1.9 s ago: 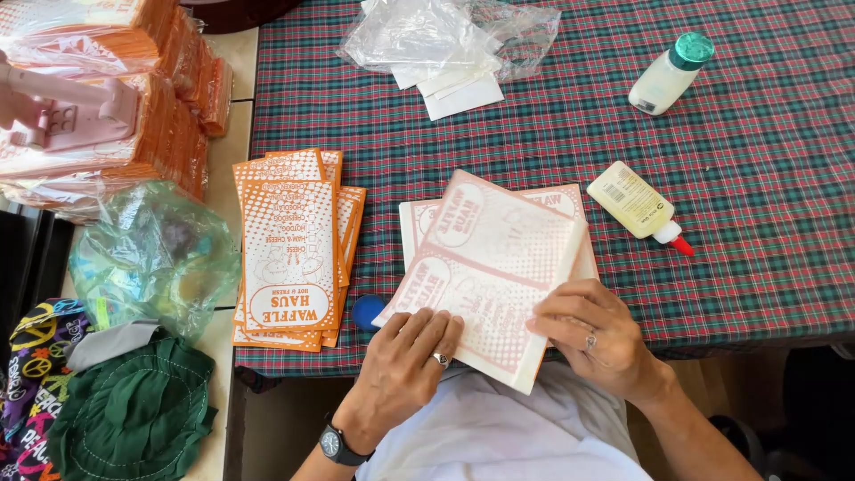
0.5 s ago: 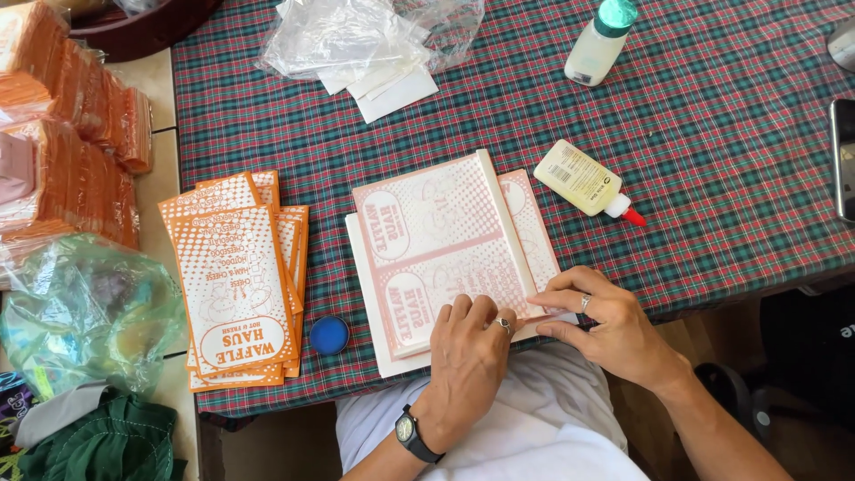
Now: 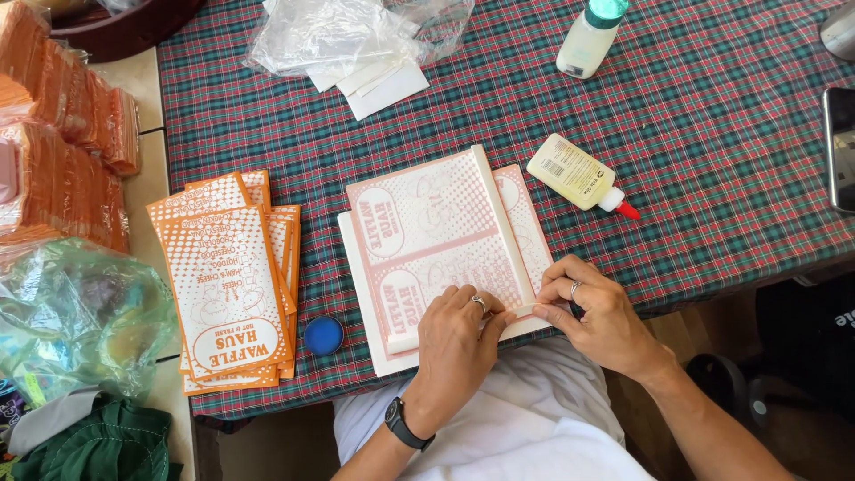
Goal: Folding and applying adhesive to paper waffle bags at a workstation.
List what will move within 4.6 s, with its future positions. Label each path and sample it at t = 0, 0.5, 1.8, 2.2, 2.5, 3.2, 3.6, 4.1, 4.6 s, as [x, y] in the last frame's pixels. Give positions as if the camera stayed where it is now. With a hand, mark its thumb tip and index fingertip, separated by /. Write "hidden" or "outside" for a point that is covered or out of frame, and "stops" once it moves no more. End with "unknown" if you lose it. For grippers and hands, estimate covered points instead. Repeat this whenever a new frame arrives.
left hand: [507, 307]/[491, 321] [508, 308]/[494, 317] [508, 312]/[492, 321] [506, 309]/[492, 320] [502, 323]/[484, 319] [414, 346]/[400, 349] [410, 338]/[388, 362] [410, 342]/[389, 362] [405, 367]/[419, 346]
right hand: [534, 307]/[543, 308] [532, 310]/[539, 312] [533, 304]/[536, 306] [553, 332]/[534, 326] [548, 337]/[530, 327] [501, 357]/[488, 328] [501, 350]/[486, 325] [516, 343]/[488, 326] [515, 346]/[490, 325]

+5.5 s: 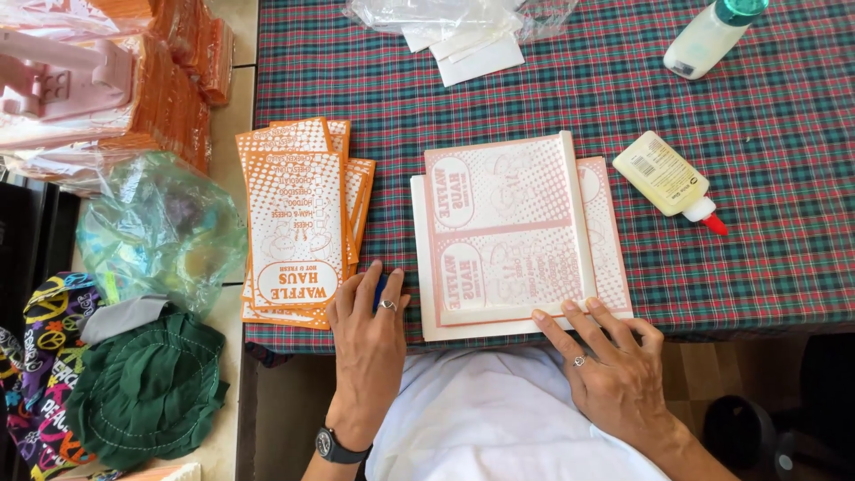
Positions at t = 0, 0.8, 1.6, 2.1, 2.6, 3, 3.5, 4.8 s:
orange and white printed waffle bag: [508, 228] [508, 225] [511, 226] [508, 224] [509, 228] [508, 227] [511, 228] [516, 294]
round blue cap: [379, 287] hidden hidden hidden [560, 328] [586, 313] [609, 316] hidden
left hand: [399, 297]/[398, 273] [538, 338]/[537, 311] [425, 325]/[415, 307] [465, 329]/[467, 308] [564, 338]/[562, 316] [531, 337]/[519, 311] [530, 338]/[521, 313] [562, 383]/[593, 374]
right hand: [564, 341]/[540, 317] [569, 340]/[545, 317] [626, 338]/[585, 303] [626, 340]/[586, 301] [565, 343]/[557, 312] [575, 327]/[587, 306] [589, 326]/[598, 311] [602, 289]/[603, 256]

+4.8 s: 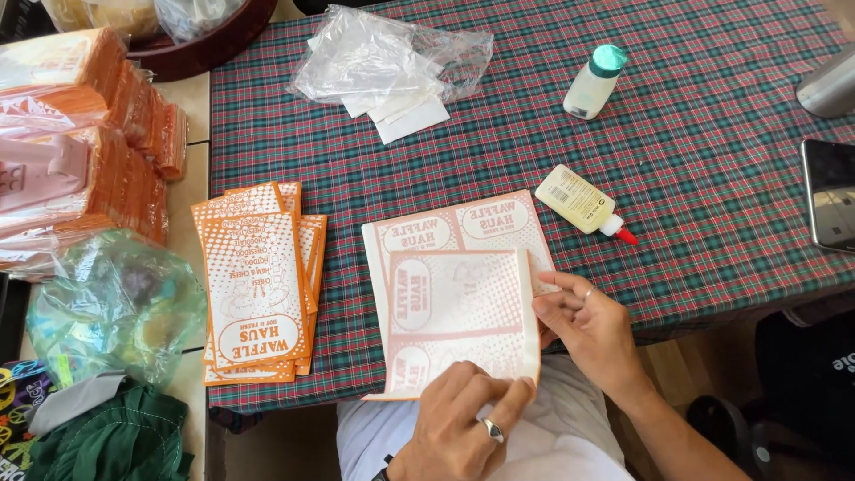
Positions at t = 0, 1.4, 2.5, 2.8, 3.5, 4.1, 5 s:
orange and white printed waffle bag: [462, 321] [461, 381] [476, 371] [492, 352] [473, 273] [467, 270] [464, 269]
left hand: [504, 394]/[528, 380] [448, 330]/[447, 330] [465, 336]/[458, 332] [482, 322]/[478, 315] [432, 353]/[449, 343] [448, 348]/[448, 334] [445, 327]/[448, 328]
right hand: [540, 306]/[539, 278] [525, 392]/[524, 384] [526, 377]/[530, 337] [540, 355]/[543, 323] [514, 341]/[510, 334] [517, 337]/[506, 331] [516, 337]/[502, 329]

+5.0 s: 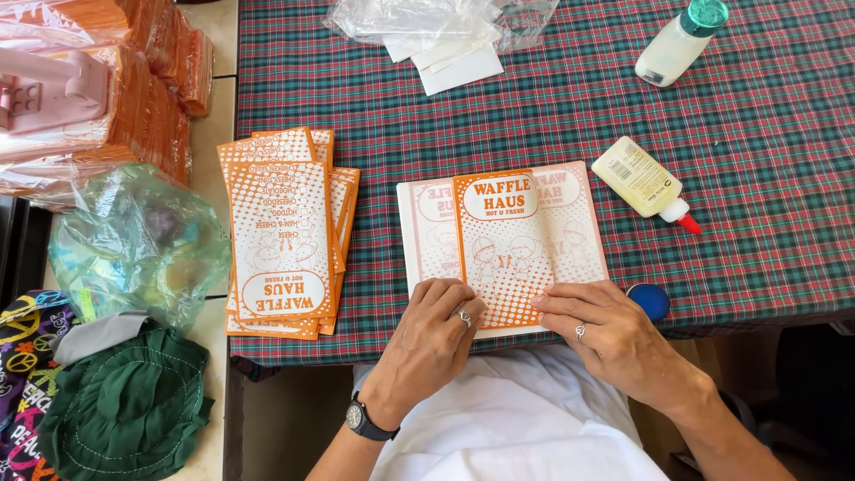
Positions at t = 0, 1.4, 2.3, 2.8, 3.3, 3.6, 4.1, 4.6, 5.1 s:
orange and white printed waffle bag: [504, 250] [506, 248] [505, 252] [503, 257] [499, 251] [499, 249] [502, 265] [496, 286] [324, 269]
round blue cap: [648, 302] [647, 298] [540, 240] [519, 217] [596, 300] [570, 281] [533, 255] [597, 250] [665, 270]
left hand: [478, 311]/[481, 312] [478, 314]/[491, 291] [465, 320]/[504, 313] [473, 317]/[477, 267] [471, 317]/[460, 316] [471, 317]/[476, 275] [480, 331]/[488, 319] [474, 354]/[481, 344] [261, 232]/[205, 190]
right hand: [552, 328]/[538, 318] [630, 325]/[635, 300] [522, 250]/[529, 229] [503, 221]/[511, 205] [578, 308]/[584, 291] [546, 327]/[546, 308] [517, 266]/[525, 244] [582, 242]/[589, 234] [650, 267]/[675, 245]

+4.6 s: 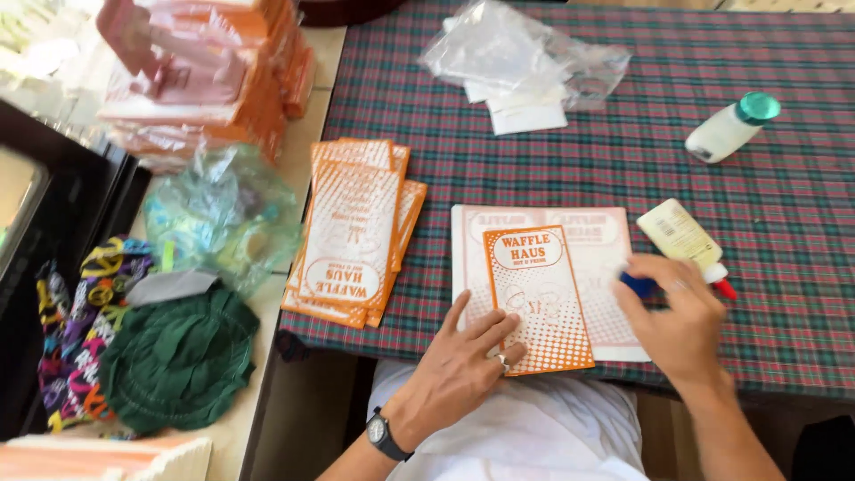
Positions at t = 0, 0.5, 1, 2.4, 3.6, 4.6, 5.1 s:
orange and white printed waffle bag: [538, 301] [398, 252] [336, 231] stops
round blue cap: [637, 283] [697, 315] [704, 318] stops
stack of unfolded pale printed sheets: [593, 274] [593, 274] [593, 274] [616, 273] [614, 294] [604, 297] [605, 297]
left hand: [505, 362]/[515, 352] [348, 212]/[315, 167] [415, 227]/[403, 211] [501, 291]/[473, 270] [527, 289]/[521, 287] [528, 285]/[523, 282] [526, 282]/[524, 280]
right hand: [622, 276]/[631, 269] [682, 311]/[709, 294] [633, 323]/[639, 300] [634, 321]/[670, 311] [618, 316]/[640, 296] [596, 303]/[607, 305] [593, 304]/[602, 300]

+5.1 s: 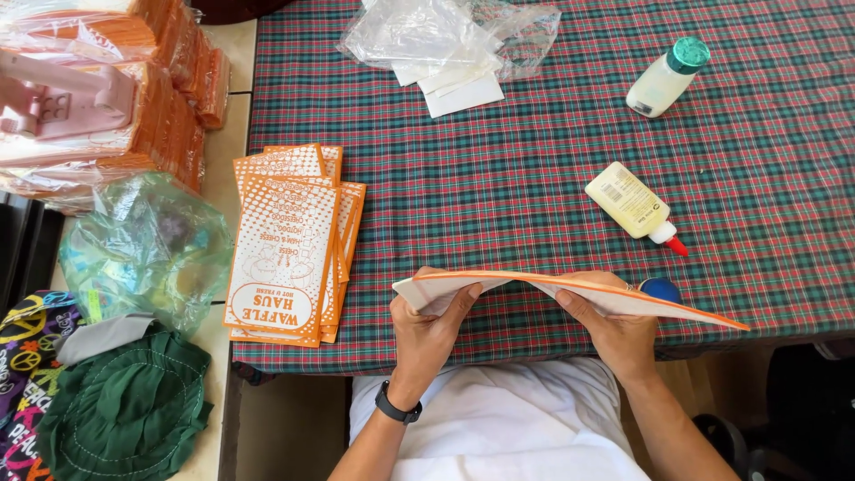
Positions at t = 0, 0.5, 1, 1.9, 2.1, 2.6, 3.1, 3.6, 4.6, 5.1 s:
stack of unfolded pale printed sheets: [561, 286] [553, 290] [548, 279] [521, 260] stops
left hand: [478, 284]/[475, 282] [474, 287]/[469, 281] [472, 286]/[469, 273] [517, 330]/[510, 325] [542, 343]/[534, 329] [537, 328]/[535, 323] [533, 326]/[530, 332] stops
right hand: [552, 293]/[560, 288] [559, 296]/[558, 287] [565, 294]/[562, 281] [598, 302]/[605, 290] [597, 301]/[603, 291] [595, 300]/[603, 293] [609, 299]/[643, 263] [554, 332]/[554, 323] [555, 325]/[559, 323] [558, 318]/[560, 321]

